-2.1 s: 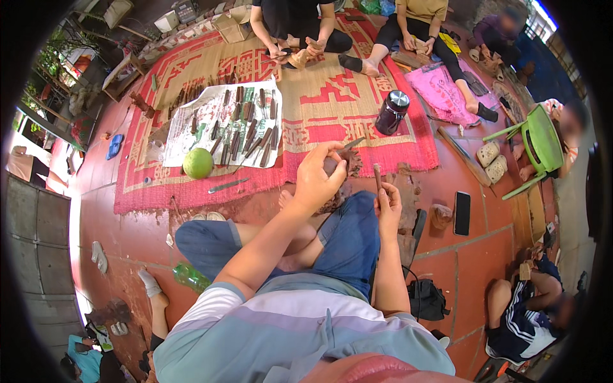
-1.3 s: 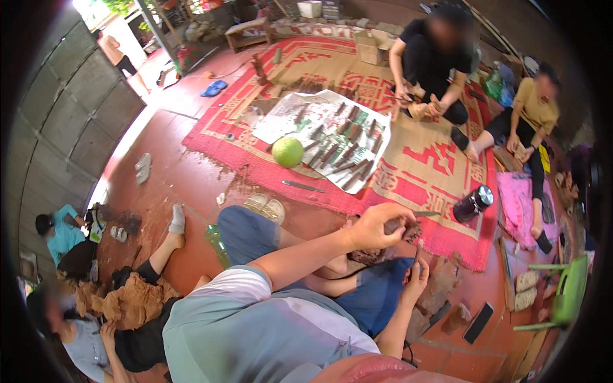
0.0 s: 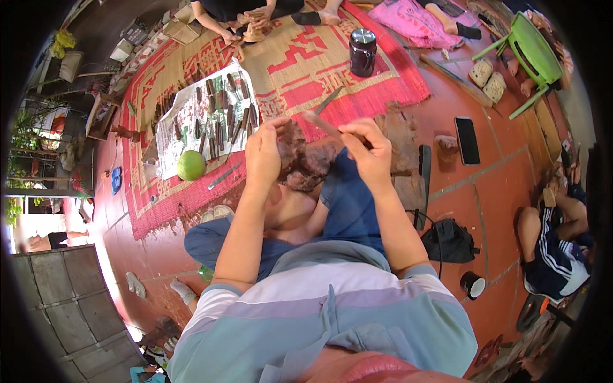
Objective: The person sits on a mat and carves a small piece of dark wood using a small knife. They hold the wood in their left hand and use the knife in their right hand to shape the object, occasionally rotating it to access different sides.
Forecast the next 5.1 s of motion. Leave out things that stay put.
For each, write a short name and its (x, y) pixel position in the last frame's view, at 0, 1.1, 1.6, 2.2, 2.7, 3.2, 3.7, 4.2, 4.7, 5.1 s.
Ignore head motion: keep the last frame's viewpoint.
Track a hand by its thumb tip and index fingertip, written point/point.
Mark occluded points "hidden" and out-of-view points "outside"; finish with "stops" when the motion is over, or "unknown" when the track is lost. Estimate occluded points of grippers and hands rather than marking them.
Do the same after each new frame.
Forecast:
slim brown carving tool: (326, 126) (297, 137) (312, 135) (321, 121) (354, 158) (355, 158) (323, 164) (301, 180) (304, 170) (321, 156)
left hand: (268, 123)/(286, 118) (258, 122)/(284, 121) (258, 120)/(285, 118) (259, 121)/(285, 120) (267, 143)/(278, 130) (234, 223)/(222, 215) (225, 156)/(230, 145) (295, 130)/(303, 112) (288, 130)/(296, 111) (281, 128)/(290, 110)
right hand: (335, 142)/(336, 131) (323, 146)/(323, 138) (329, 145)/(328, 138) (335, 138)/(335, 131) (363, 165)/(361, 160) (362, 166)/(358, 162) (342, 176)/(337, 168) (316, 183)/(315, 176) (322, 171)/(322, 165) (328, 172)/(332, 153)

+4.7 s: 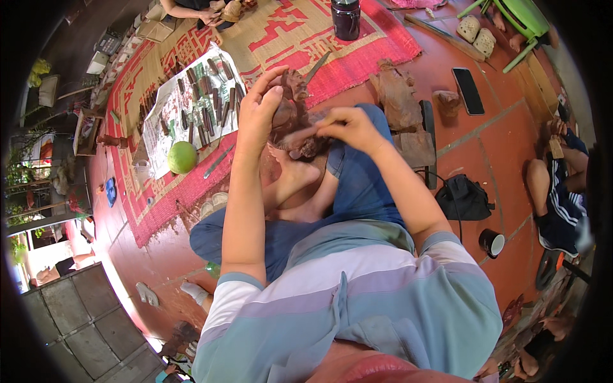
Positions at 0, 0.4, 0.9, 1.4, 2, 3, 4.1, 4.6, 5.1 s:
slim brown carving tool: (303, 135) (320, 115) (319, 135) (332, 130) (308, 125) (330, 129) (306, 134) (322, 130) (324, 109)
left hand: (280, 89)/(286, 70) (272, 88)/(279, 69) (266, 85)/(271, 70) (256, 78)/(259, 63) (267, 90)/(259, 83) (258, 90)/(254, 75) (253, 92)/(251, 77) (251, 92)/(250, 75) (289, 143)/(282, 126)
right hand: (322, 133)/(321, 127) (330, 132)/(332, 112) (334, 151)/(330, 139) (345, 144)/(343, 131) (319, 141)/(315, 128) (340, 133)/(336, 123) (319, 141)/(316, 130) (328, 141)/(325, 130) (340, 132)/(334, 115)

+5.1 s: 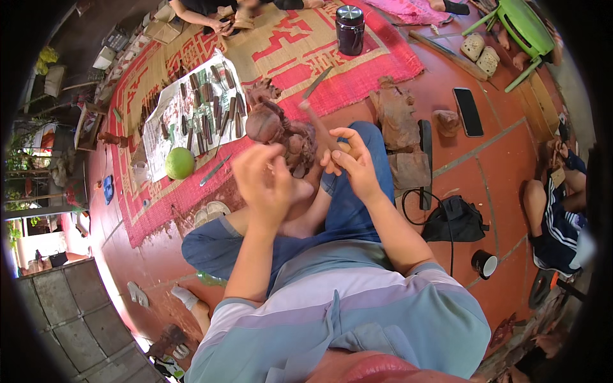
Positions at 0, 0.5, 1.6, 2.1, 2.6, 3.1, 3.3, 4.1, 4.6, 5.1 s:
dark carved wooden figurine: (281, 132) (281, 132) (290, 127) (289, 126) (292, 123) (290, 121) (295, 121) (287, 114) (287, 114) (292, 114)
slim brown carving tool: (319, 127) (341, 165) (314, 149) (310, 147) (332, 129) (323, 139) (292, 140) (318, 131) (314, 137) (294, 144)
left hand: (281, 161)/(274, 145) (320, 192)/(315, 176) (274, 91)/(289, 78) (277, 94)/(296, 73) (263, 86)/(289, 76) (258, 92)/(283, 89) (261, 110)/(283, 104) (305, 138)/(261, 115) stops
right hand: (334, 152)/(329, 134) (337, 171)/(324, 153) (330, 156)/(328, 148) (323, 153)/(322, 147) (340, 137)/(341, 130) (335, 145)/(332, 138) (308, 145)/(305, 138) (328, 138)/(326, 131) (329, 142)/(325, 135) (309, 147)/(302, 141)

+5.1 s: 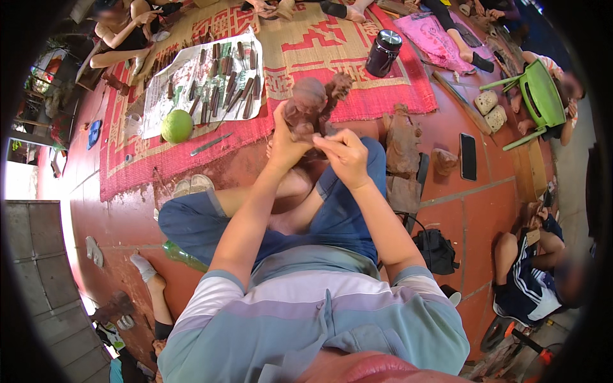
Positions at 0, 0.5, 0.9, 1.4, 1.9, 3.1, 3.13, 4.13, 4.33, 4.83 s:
slim brown carving tool: (308, 138) (290, 129) (302, 131) (283, 119) (292, 129) (304, 125) (299, 121) (307, 134) (279, 112) (303, 130)
right hand: (321, 145)/(318, 138) (303, 137)/(300, 129) (314, 142)/(312, 133) (297, 131)/(292, 122) (307, 137)/(303, 129) (311, 137)/(311, 129) (307, 134)/(307, 125) (312, 141)/(309, 132) (300, 132)/(295, 122) (310, 140)/(306, 132)

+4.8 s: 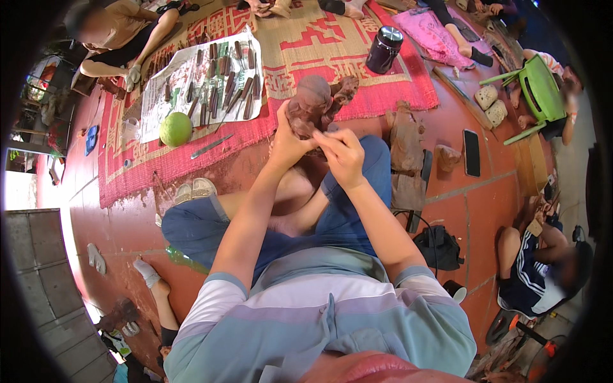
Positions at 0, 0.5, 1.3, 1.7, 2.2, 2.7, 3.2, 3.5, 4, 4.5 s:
slim brown carving tool: (309, 129) (310, 128) (277, 118) (316, 141) (329, 150) (316, 126) (286, 111) (334, 142) (305, 130) (323, 142)
right hand: (316, 139)/(313, 131) (318, 141)/(314, 132) (295, 136)/(289, 127) (332, 156)/(330, 147) (335, 157)/(331, 149) (331, 141)/(326, 132) (305, 129)/(298, 120) (343, 153)/(342, 148) (320, 141)/(313, 134) (334, 151)/(332, 146)

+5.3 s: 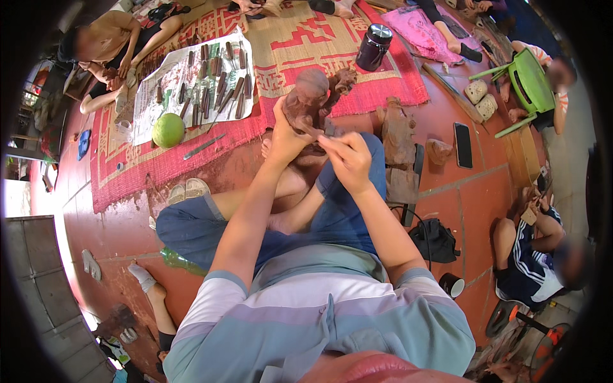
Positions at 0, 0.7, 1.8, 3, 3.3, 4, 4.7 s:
slim brown carving tool: (310, 131) (295, 122) (327, 126) (292, 118) (337, 129) (298, 117) (365, 161)
left hand: (317, 132)/(285, 100) (313, 127)/(284, 97) (315, 132)/(282, 95) (318, 131)/(285, 96) (321, 130)/(284, 93) (316, 132)/(282, 96) (303, 123)/(294, 114)
right hand: (324, 145)/(322, 139) (312, 135)/(307, 128) (335, 138)/(337, 129) (314, 134)/(309, 125) (344, 137)/(344, 130) (319, 133)/(318, 123) (366, 171)/(367, 162)

